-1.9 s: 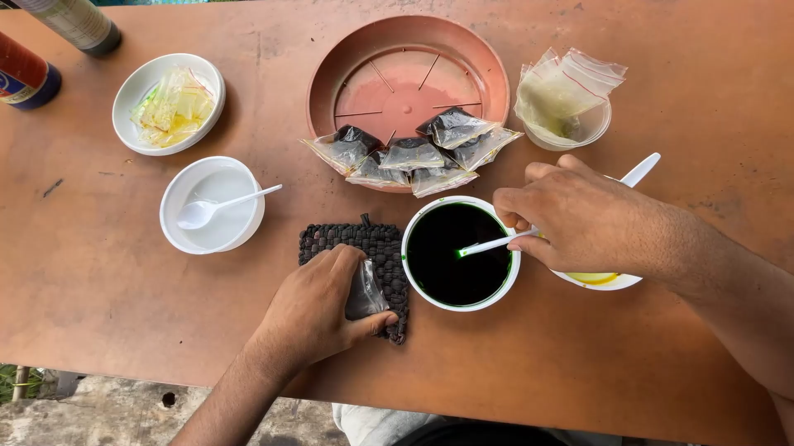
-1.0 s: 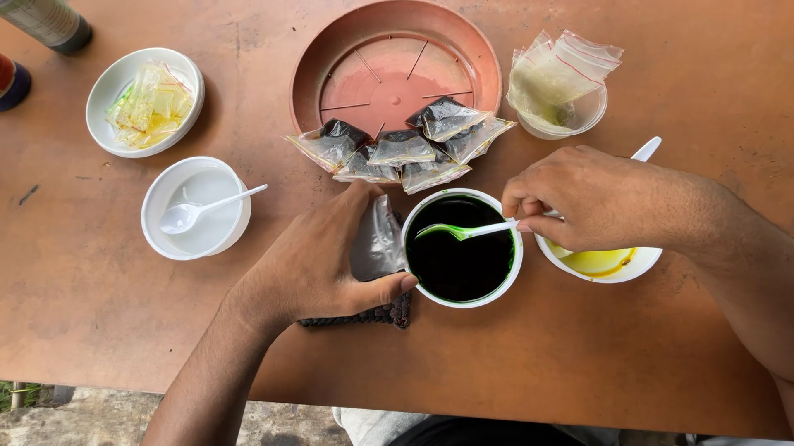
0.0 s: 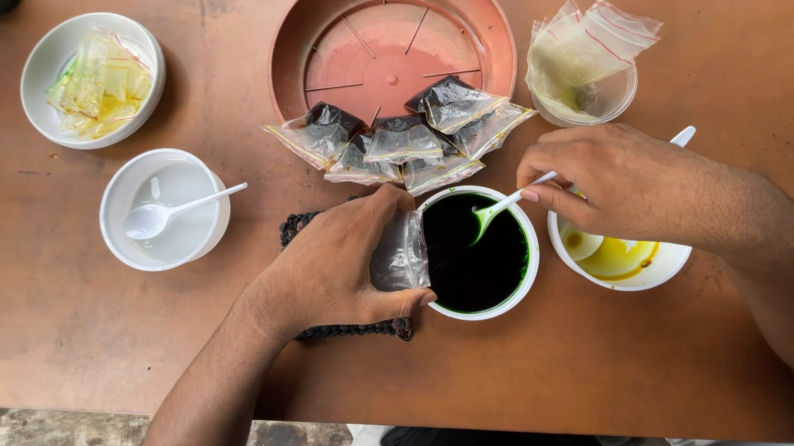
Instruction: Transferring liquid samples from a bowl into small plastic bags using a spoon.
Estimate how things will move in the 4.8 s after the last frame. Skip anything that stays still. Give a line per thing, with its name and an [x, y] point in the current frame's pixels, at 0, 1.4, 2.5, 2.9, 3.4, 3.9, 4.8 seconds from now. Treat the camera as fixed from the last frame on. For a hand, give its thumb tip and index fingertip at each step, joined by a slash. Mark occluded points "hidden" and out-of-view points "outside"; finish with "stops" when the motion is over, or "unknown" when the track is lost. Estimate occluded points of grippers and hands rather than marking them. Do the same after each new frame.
green-stained white plastic spoon: [504, 204] [544, 207] [520, 244] [484, 264] [569, 191] [510, 201] [519, 196]
small clear zip bag: [401, 253] [421, 255] [428, 259] [424, 254] [419, 258] [412, 267] [409, 256]
left hand: [434, 297]/[412, 218] [464, 306]/[424, 227] [488, 284]/[422, 223] [486, 283]/[420, 217] [473, 302]/[410, 218] [455, 317]/[426, 228] [441, 312]/[422, 219]
right hand: [528, 193]/[536, 206] [590, 175]/[588, 178] [577, 248]/[582, 223] [549, 281]/[532, 260] [652, 176]/[633, 152] [540, 178]/[535, 184] [550, 170]/[548, 172]

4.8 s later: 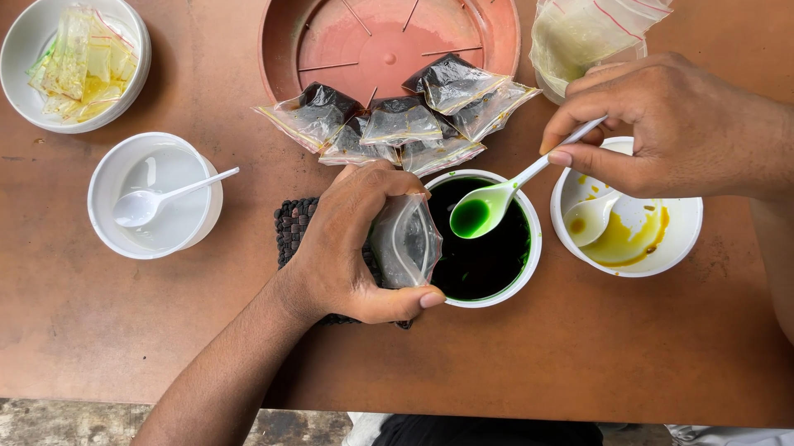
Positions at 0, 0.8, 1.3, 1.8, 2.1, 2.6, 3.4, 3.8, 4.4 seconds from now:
green-stained white plastic spoon: [521, 180] [551, 180] [538, 195] [512, 227] [473, 256] [488, 249] [531, 185] [524, 187] [531, 185]
small clear zip bag: [407, 242] [423, 237] [425, 240] [424, 241] [422, 242] [426, 252] [414, 228] [419, 233] [423, 236]
left hand: [440, 299]/[421, 203] [476, 278]/[420, 201] [482, 277]/[422, 199] [485, 270]/[420, 199] [484, 270]/[415, 199] [477, 277]/[427, 214] [457, 261]/[415, 194] [461, 268]/[421, 196] [467, 278]/[428, 197]
right hand: [554, 152]/[552, 154] [602, 149]/[592, 141] [597, 179]/[576, 162] [567, 236]/[574, 209] [525, 249]/[521, 253] [537, 263]/[549, 240] [565, 166]/[559, 163] [553, 167]/[546, 169] [559, 165]/[559, 165]

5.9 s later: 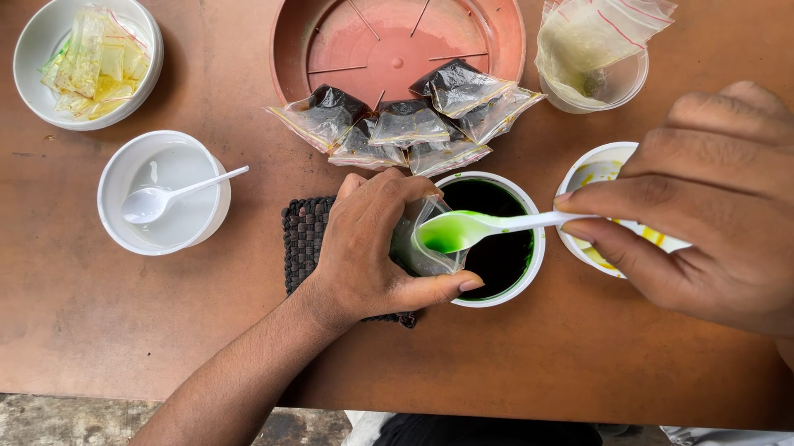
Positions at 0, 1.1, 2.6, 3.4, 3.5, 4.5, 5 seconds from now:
green-stained white plastic spoon: [509, 223] [534, 184] [544, 181] [541, 204] [537, 208] [563, 189] [529, 181]
left hand: [481, 283]/[436, 202] [467, 288]/[420, 191] [458, 283]/[415, 219] [468, 282]/[425, 219] [469, 282]/[426, 220] [459, 266]/[417, 209] [454, 262]/[411, 208]
right hand: [564, 215]/[569, 202] [569, 165]/[564, 167] [580, 160]/[576, 160] [601, 197]/[587, 175] [592, 202]/[587, 180] [638, 184]/[615, 160] [565, 162]/[556, 165]

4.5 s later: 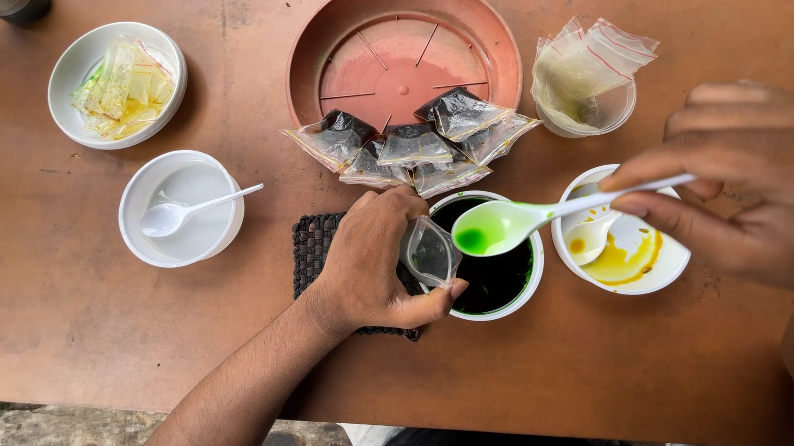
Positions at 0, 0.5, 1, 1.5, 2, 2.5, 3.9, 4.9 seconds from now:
green-stained white plastic spoon: [558, 209] [527, 201] [523, 208] [524, 208] [556, 196] [553, 207] [556, 189] [520, 207]
left hand: [462, 281]/[422, 227] [457, 277]/[417, 226] [458, 280]/[417, 229] [457, 280]/[417, 231] [464, 281]/[420, 225] [470, 279]/[424, 219] [464, 270]/[414, 211] [462, 272]/[417, 214]
right hand: [626, 206]/[605, 183] [561, 185]/[552, 187] [546, 193]/[542, 197] [550, 194]/[544, 195] [594, 176]/[590, 178] [596, 191]/[583, 185] [622, 190]/[606, 168] [547, 190]/[543, 197]

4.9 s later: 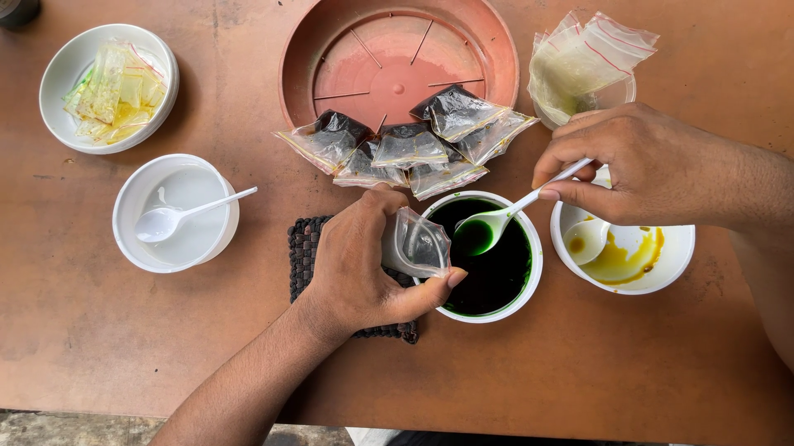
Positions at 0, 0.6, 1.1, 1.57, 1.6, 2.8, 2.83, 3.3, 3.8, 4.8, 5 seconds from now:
green-stained white plastic spoon: [519, 206] [541, 194] [554, 196] [532, 220] [531, 222] [529, 194] [526, 194] [513, 203] [528, 198] [530, 221] [520, 231]
right hand: [545, 188]/[542, 196] [573, 179]/[566, 173] [597, 178]/[584, 172] [583, 218]/[575, 196] [578, 219]/[574, 196] [559, 180]/[557, 179] [556, 181]/[555, 179] [540, 191]/[538, 196] [560, 177]/[555, 176] [583, 218]/[571, 196] [566, 232]/[568, 209]

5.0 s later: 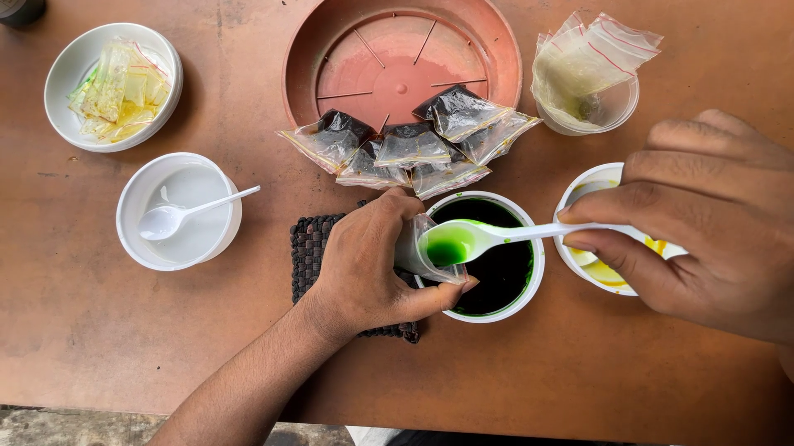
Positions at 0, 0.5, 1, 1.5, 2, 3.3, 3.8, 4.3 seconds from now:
green-stained white plastic spoon: [521, 233] [506, 245] [540, 193] [516, 195] [516, 226] [542, 198] [510, 233] [525, 224]
right hand: [568, 234]/[570, 211] [555, 252]/[559, 228] [577, 179]/[569, 174] [545, 180]/[544, 183] [536, 214]/[538, 216] [584, 184]/[578, 177] [545, 237]/[554, 215] [568, 219]/[571, 201]

